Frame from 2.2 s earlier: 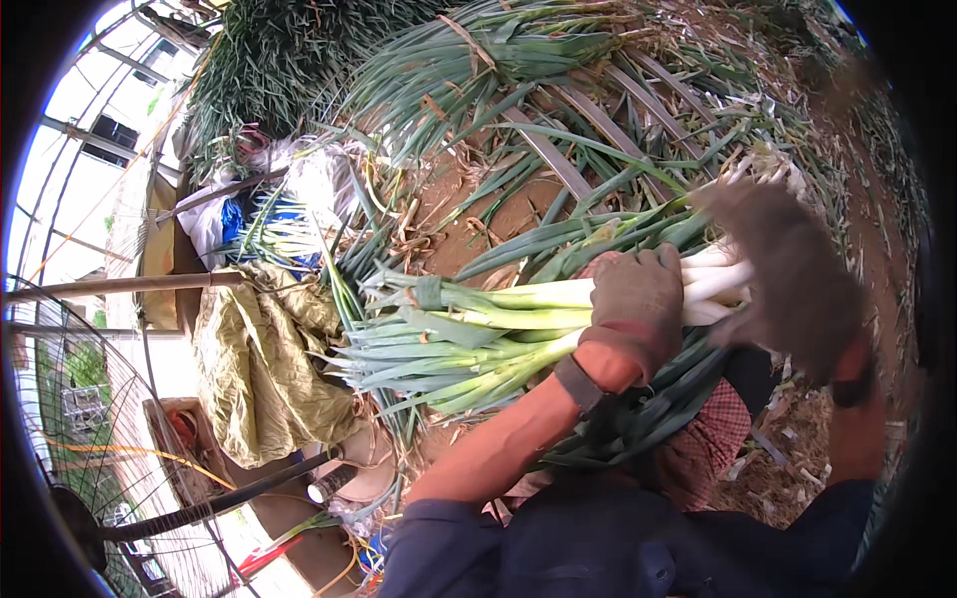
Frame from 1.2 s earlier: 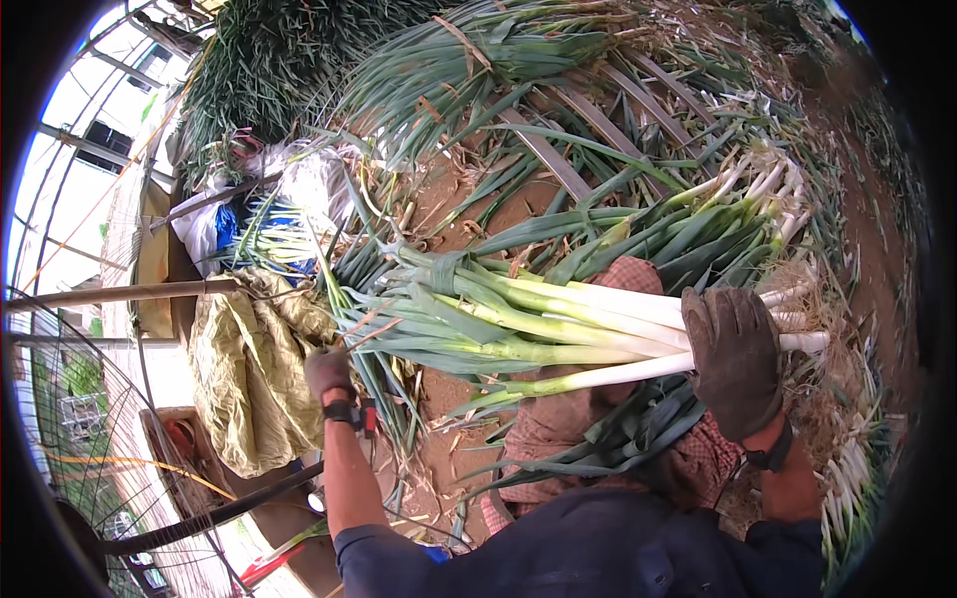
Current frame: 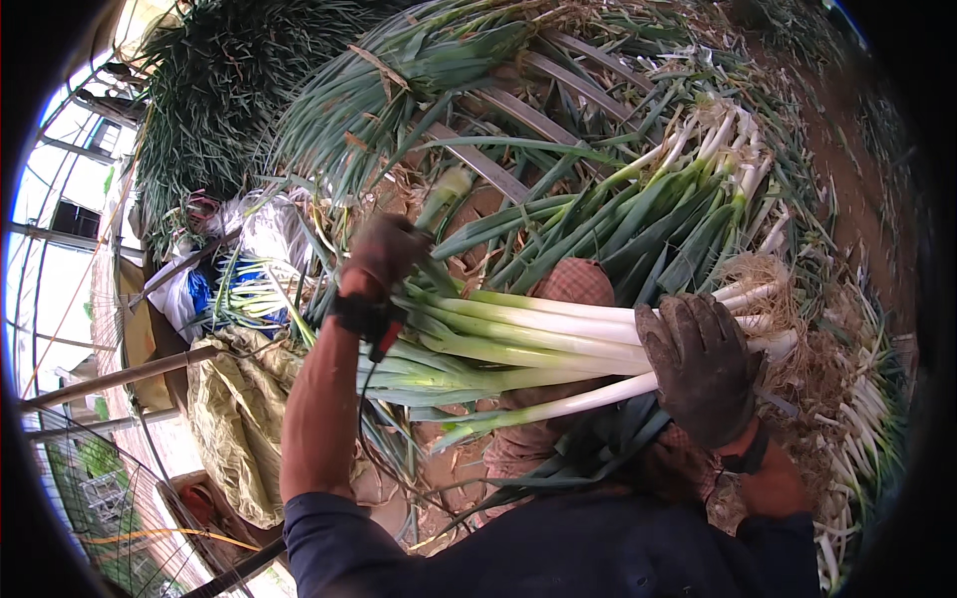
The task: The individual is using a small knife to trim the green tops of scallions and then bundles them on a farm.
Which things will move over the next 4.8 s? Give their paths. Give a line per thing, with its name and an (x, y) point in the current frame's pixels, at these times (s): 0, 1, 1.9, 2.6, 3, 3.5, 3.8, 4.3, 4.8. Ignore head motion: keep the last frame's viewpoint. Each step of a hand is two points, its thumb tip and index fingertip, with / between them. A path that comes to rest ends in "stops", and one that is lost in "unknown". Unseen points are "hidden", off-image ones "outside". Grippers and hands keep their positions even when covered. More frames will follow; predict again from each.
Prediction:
thick bunch of peeled scallions: (553, 341) (515, 338) (503, 323) (498, 327) (537, 272) (566, 302) (648, 290) hidden hidden
thin scallion with a bent leaf: (434, 209) (287, 340) (287, 340) (287, 340) (287, 340) (287, 340) hidden hidden hidden
left hand: (425, 236)/(415, 243) (352, 353)/(344, 347) (356, 431)/(317, 401) (617, 333)/(659, 298) (676, 324)/(715, 308) (670, 349)/(692, 353) (642, 292)/(657, 280) (863, 358)/(859, 345) unknown
right hand: (663, 347)/(653, 309) (663, 350)/(656, 277) (671, 348)/(661, 291) (671, 372)/(628, 268) (707, 387)/(681, 328) (686, 399)/(680, 292) (593, 294)/(608, 283) unknown

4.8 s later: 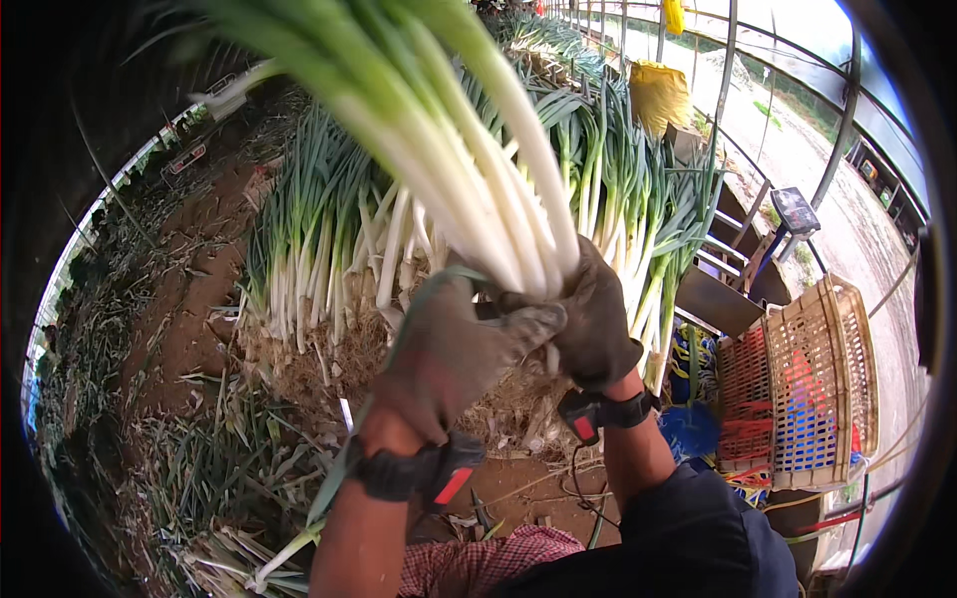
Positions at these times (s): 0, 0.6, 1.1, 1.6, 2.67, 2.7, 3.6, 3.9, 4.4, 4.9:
thick bunch of peeled scallions: (449, 149) (578, 211) (584, 216) (584, 216) hidden hidden hidden hidden hidden hidden
single long curved scallion: (311, 531) (338, 522) (361, 521) (355, 520) (318, 540) (318, 540) (279, 473) (239, 555) hidden hidden
left hand: (540, 319)/(519, 273) (265, 551)/(251, 537) (295, 590)/(286, 579) outside outside outside outside outside outside outside
right hand: (512, 303)/(531, 238) (594, 234)/(584, 237) (585, 263)/(603, 283) (466, 376)/(470, 370) outside outside (213, 527)/(224, 512) (216, 562)/(220, 562) (288, 567)/(295, 544) (259, 549)/(263, 552)

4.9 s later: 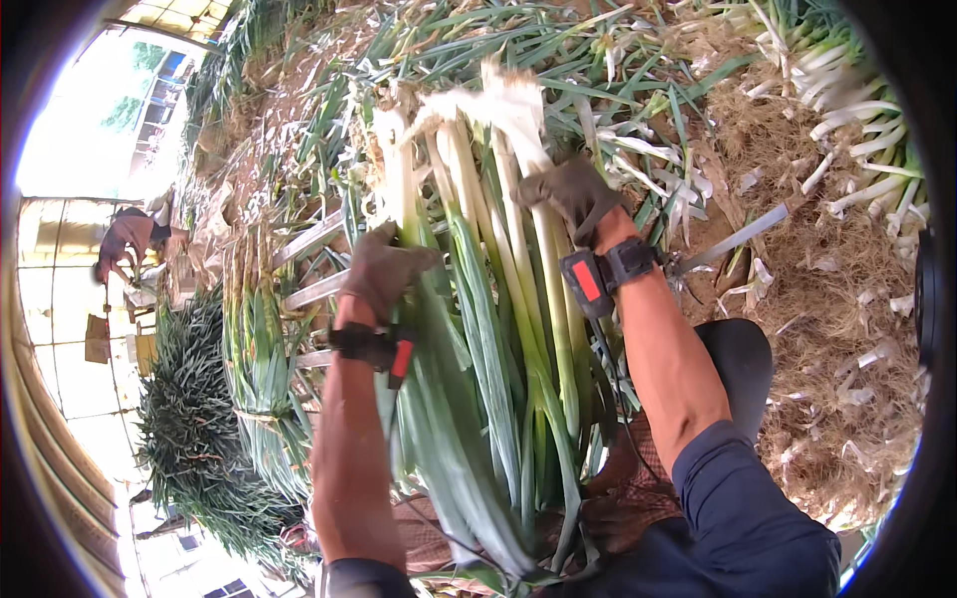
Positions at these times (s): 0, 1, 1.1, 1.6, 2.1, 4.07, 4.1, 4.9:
small bunch of scallions: (411, 284) (486, 290) (494, 285) (454, 327) (464, 316) outside outside (355, 562)
large bunch of leafy scallions: (523, 321) (539, 332) (540, 333) (532, 326) (531, 328) (454, 390) stops
left hand: (432, 258)/(419, 248) (521, 308)/(498, 301) (526, 308)/(501, 300) (471, 321)/(463, 302) (488, 333)/(481, 305) (384, 537)/(332, 478) (395, 534)/(353, 481) (417, 520)/(383, 486)
right hand: (530, 189)/(527, 195) (518, 249)/(523, 246) (509, 259)/(514, 255) (529, 230)/(517, 228) (522, 230)/(509, 233) (301, 529)/(292, 511) (319, 531)/(310, 516) (426, 455)/(346, 341)

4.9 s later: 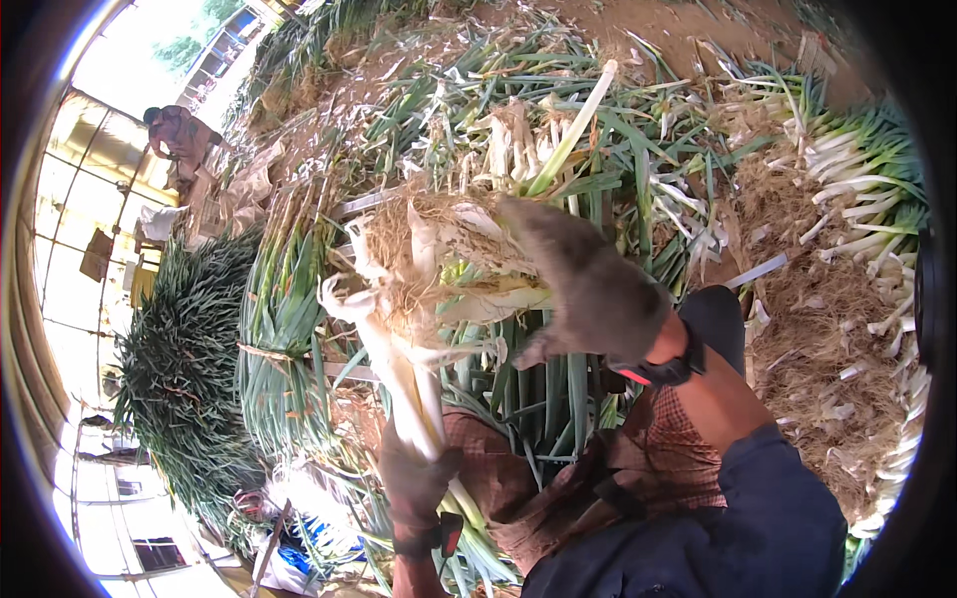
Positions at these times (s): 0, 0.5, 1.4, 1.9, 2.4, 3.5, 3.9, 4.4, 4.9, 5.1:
small bunch of scallions: (429, 448) (427, 453) (423, 480) (432, 474) (447, 468) (450, 462) (450, 457) (430, 430) (452, 417) (460, 426)
left hand: (457, 453)/(422, 419) (448, 461)/(425, 425) (443, 467)/(403, 445) (454, 468)/(400, 448) (454, 466)/(419, 456) (541, 445)/(485, 384) (593, 460)/(604, 426) (535, 420)/(578, 400) (539, 416)/(571, 392) (515, 418)/(530, 400)
right hand: (520, 349)/(515, 211) (449, 222)/(450, 186) (460, 197)/(435, 120) (491, 156)/(508, 149) (610, 104)/(616, 85) (594, 417)/(571, 374) (589, 424)/(558, 371) (618, 435)/(589, 387) (621, 424)/(587, 372) (572, 438)/(550, 398)

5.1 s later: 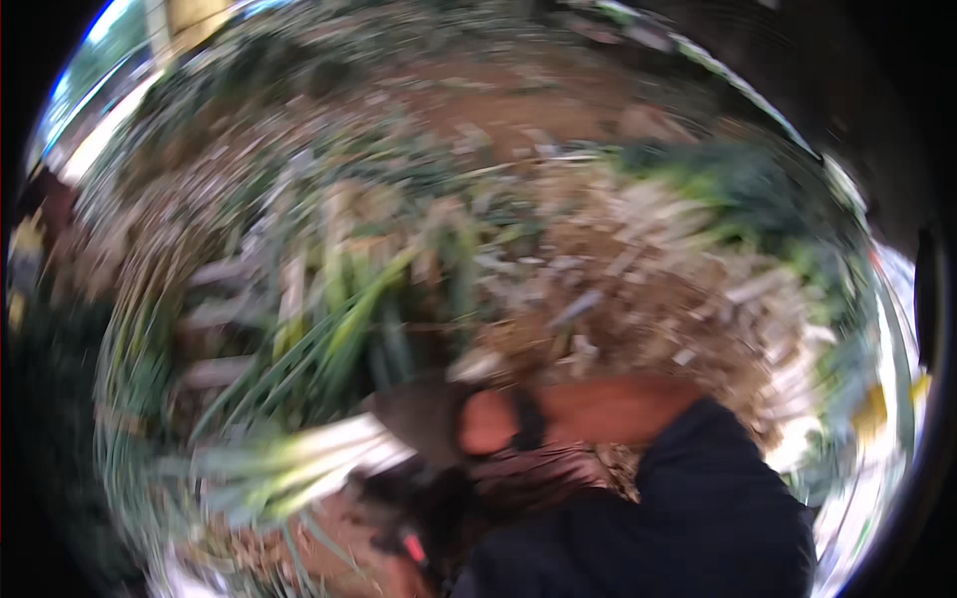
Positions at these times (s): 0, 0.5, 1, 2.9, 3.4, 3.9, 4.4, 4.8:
small bunch of scallions: (314, 463) (653, 240) (843, 351) hidden hidden hidden hidden hidden
large bunch of leafy scallions: (351, 321) hidden hidden (363, 311) (360, 303) (366, 301) (371, 313) (369, 315)
left hand: (365, 454)/(376, 440) (682, 249)/(656, 190) (686, 334)/(685, 287) (387, 368)/(364, 359) (399, 365)/(375, 358) (374, 333)/(349, 333) (347, 274)/(323, 269) (353, 274)/(338, 275)
right hand: (421, 454)/(391, 420) (642, 278)/(690, 201) (796, 374)/(800, 380) (404, 197)/(419, 186) (374, 191)/(380, 194) (421, 241)/(437, 250) (417, 262)/(429, 257) (373, 281)/(370, 265)

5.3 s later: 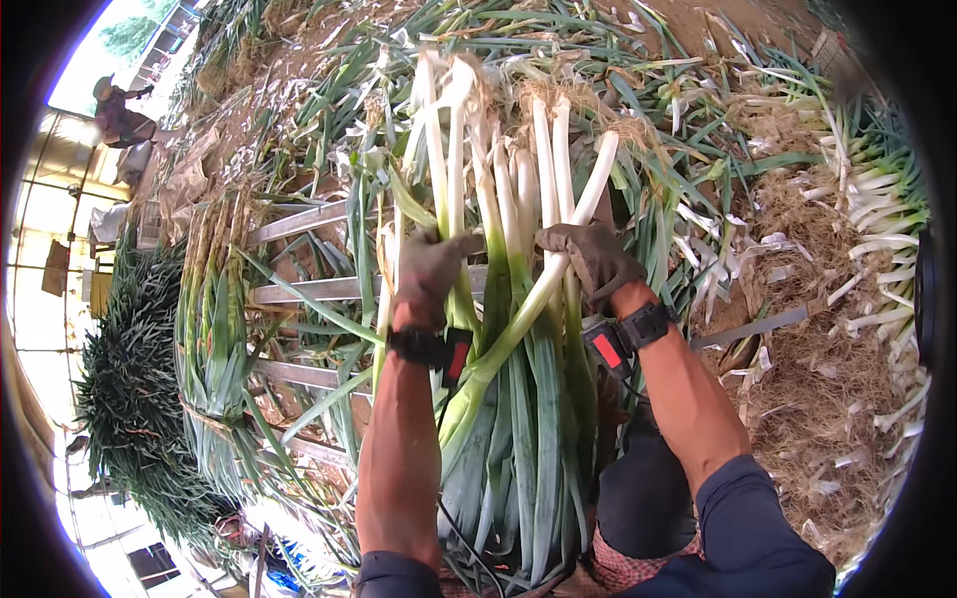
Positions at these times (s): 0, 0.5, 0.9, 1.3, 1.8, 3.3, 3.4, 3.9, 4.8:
large bunch of leafy scallions: (516, 321) (528, 327) (511, 335) (512, 341) (505, 348) (499, 344) (490, 348) outside (437, 574)
slender scallion with a yellowed leaf: (381, 329) (381, 329) (381, 329) (381, 329) (262, 290) hidden hidden hidden hidden
left hand: (478, 242)/(471, 239) (517, 267)/(519, 259) (409, 302)/(393, 293) (375, 362)/(361, 354) (300, 324)/(293, 321) (491, 271)/(488, 249) (515, 310)/(504, 248) unknown
right hand: (539, 237)/(535, 242) (558, 244)/(539, 256) (527, 259)/(538, 264) (531, 259)/(532, 261) (541, 262)/(531, 252) (518, 270)/(504, 249) (515, 279)/(485, 260) unknown

